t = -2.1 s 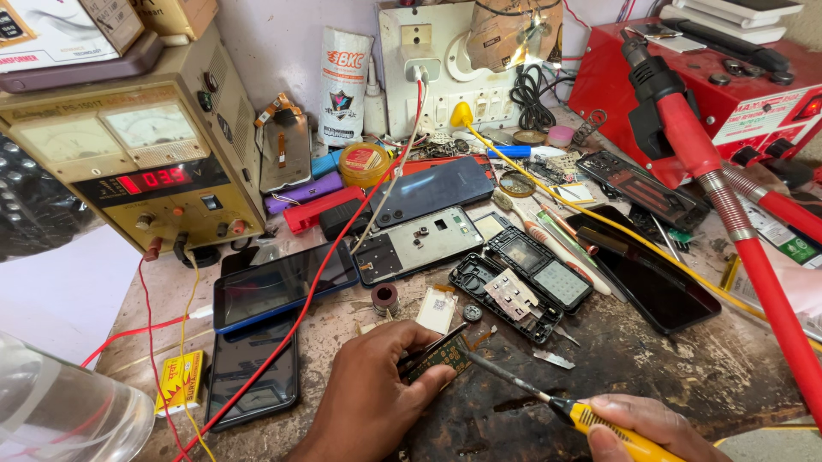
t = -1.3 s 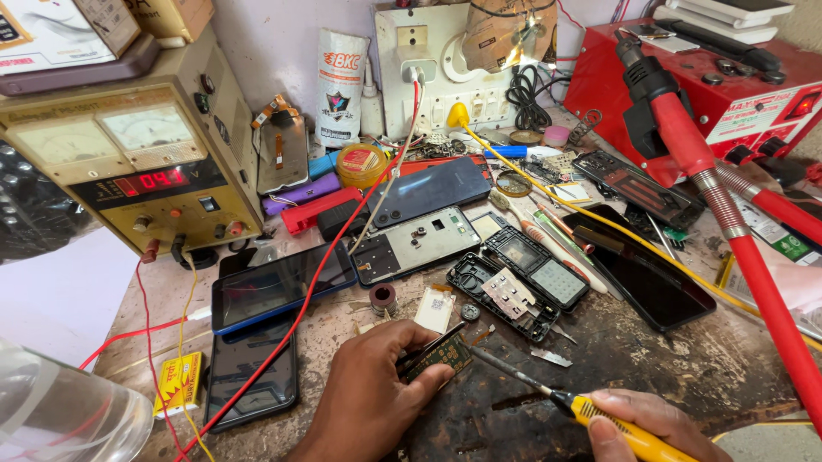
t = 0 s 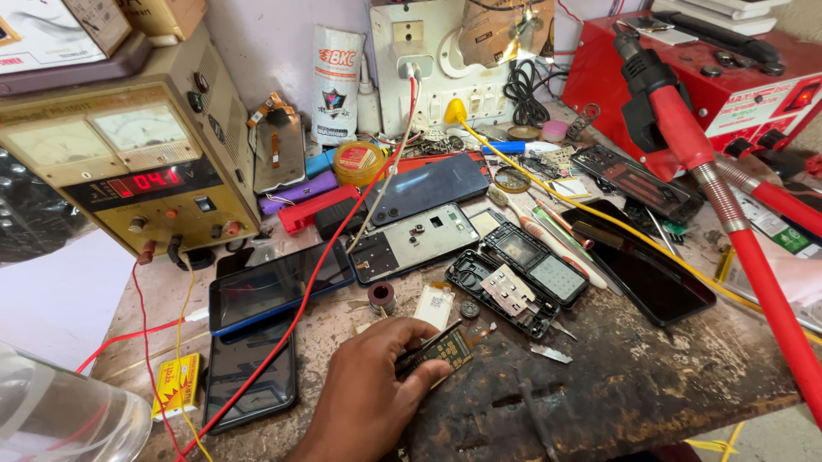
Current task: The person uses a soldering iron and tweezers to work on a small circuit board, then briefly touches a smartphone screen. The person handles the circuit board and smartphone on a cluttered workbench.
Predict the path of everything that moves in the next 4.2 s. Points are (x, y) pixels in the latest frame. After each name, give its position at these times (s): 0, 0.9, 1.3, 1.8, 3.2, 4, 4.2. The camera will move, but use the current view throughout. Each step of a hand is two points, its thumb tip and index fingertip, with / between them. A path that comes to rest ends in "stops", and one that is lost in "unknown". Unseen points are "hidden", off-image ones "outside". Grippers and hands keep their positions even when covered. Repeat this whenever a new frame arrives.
yellow soldering iron: hidden hidden (586, 427) (567, 419) (564, 412) (590, 365) (555, 309)
right hand: (618, 433)/(624, 411) (602, 452)/(602, 419) (599, 443)/(601, 409) (573, 439)/(583, 409) (579, 425)/(594, 402) (615, 370)/(620, 354) (568, 317)/(576, 305)

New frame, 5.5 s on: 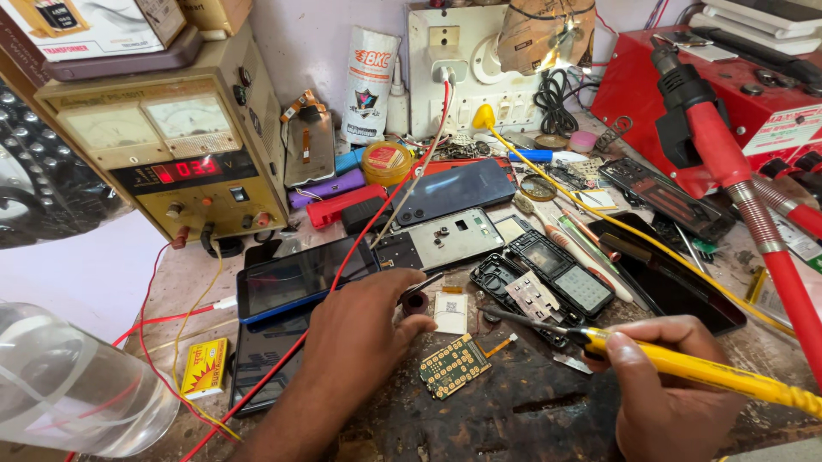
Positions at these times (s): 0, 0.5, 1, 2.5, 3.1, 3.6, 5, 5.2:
metal tweezers: (421, 285) (437, 295) hidden hidden hidden hidden hidden hidden
left hand: (435, 321)/(419, 273) (434, 329)/(428, 291) (429, 333)/(427, 326) (394, 337)/(388, 338) (430, 323)/(426, 310) (435, 325)/(427, 313) (437, 324)/(429, 310) (438, 325)/(428, 316)
right hand: (619, 333)/(627, 341) (631, 337)/(633, 350) (634, 338)/(635, 349) (639, 339)/(638, 349) (629, 342)/(627, 350) (624, 344)/(624, 349) (616, 343)/(616, 348) (637, 347)/(635, 351)

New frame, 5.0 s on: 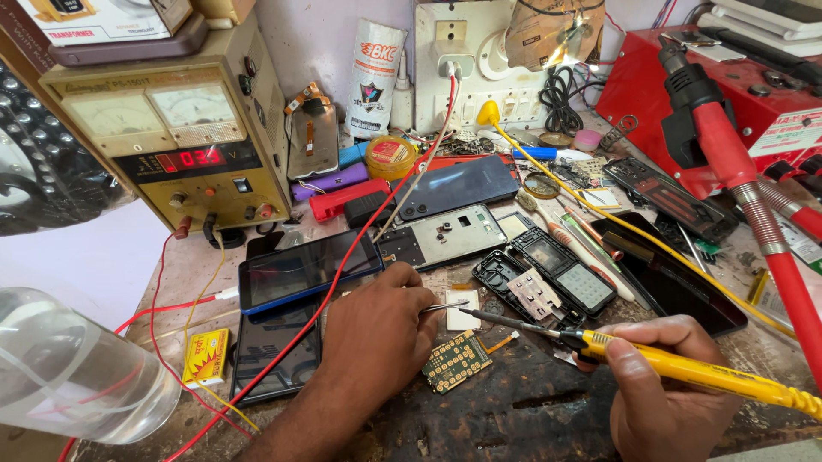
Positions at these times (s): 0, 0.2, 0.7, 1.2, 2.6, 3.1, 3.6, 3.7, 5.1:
yellow soldering iron: (596, 344) (611, 346) (652, 378) (661, 375) (625, 417) (630, 404) (617, 405) (616, 407) (612, 413)
small green circuit board: (456, 362) (456, 362) (456, 362) (456, 362) (465, 328) (465, 321) stops
metal tweezers: hidden hidden hidden (442, 278) (406, 288) stops
left hand: (442, 319)/(434, 304) (444, 320)/(433, 311) (389, 283)/(400, 259) (423, 274)/(429, 253) (474, 344)/(467, 301) (477, 334)/(470, 298) (476, 335)/(473, 293) stops
right hand: (622, 342)/(622, 347) (643, 347)/(641, 351) (679, 376)/(685, 385) (686, 384)/(697, 381) (646, 426)/(663, 411) (642, 410)/(660, 398) (628, 413)/(657, 400) (628, 415)/(656, 400) (618, 429)/(643, 405)

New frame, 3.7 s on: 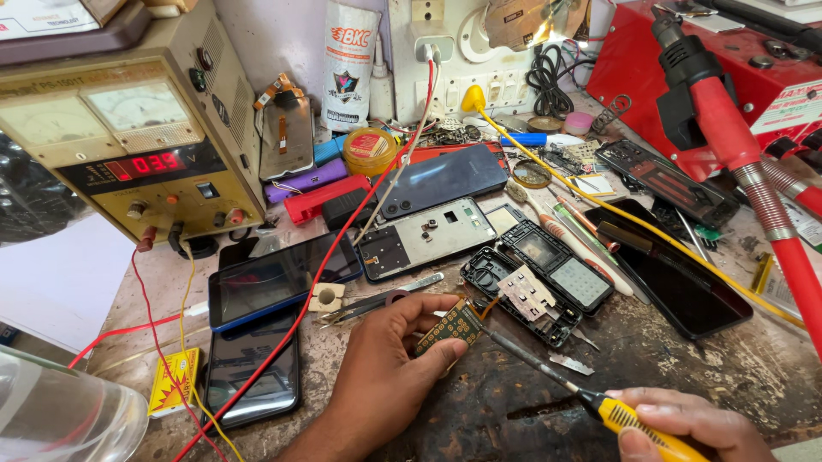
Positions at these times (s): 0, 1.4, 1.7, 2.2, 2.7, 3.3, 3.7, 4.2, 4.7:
right hand: (629, 422)/(659, 406) (619, 437)/(645, 410) (628, 433)/(634, 412) (630, 431)/(636, 412) (617, 434)/(646, 409) (633, 433)/(639, 413) (638, 419)/(666, 402) (618, 435)/(639, 409) (620, 435)/(628, 413)

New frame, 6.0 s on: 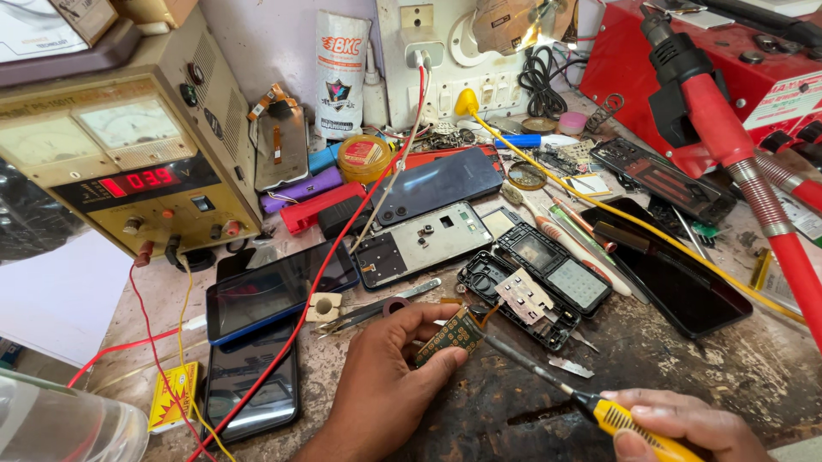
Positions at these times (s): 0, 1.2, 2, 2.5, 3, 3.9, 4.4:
right hand: (616, 430)/(625, 412) (626, 421)/(648, 406) (638, 413)/(663, 398) (599, 432)/(604, 416) (617, 426)/(628, 416) (634, 414)/(661, 398) (621, 426)/(642, 411)

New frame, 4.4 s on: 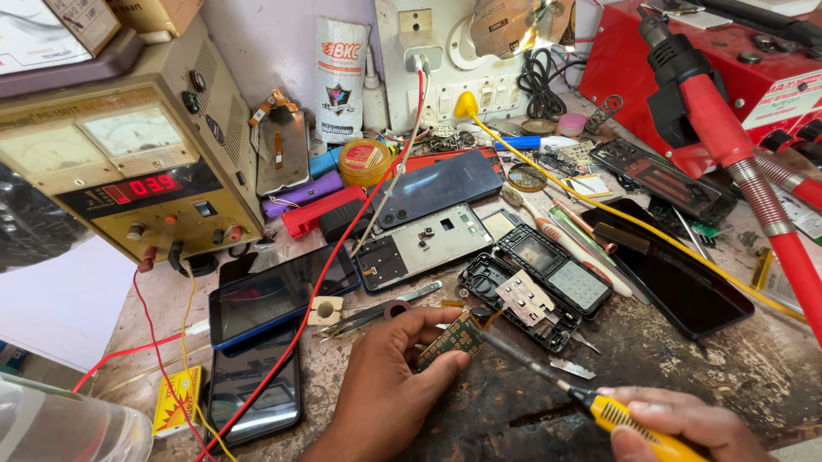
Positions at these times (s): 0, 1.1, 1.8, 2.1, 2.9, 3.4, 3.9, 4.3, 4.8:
right hand: (623, 427)/(645, 412) (606, 444)/(625, 414) (620, 423)/(642, 400) (600, 447)/(613, 414) (616, 430)/(627, 413) (611, 444)/(613, 415) (625, 422)/(651, 398) (614, 429)/(622, 413) (605, 440)/(617, 418)

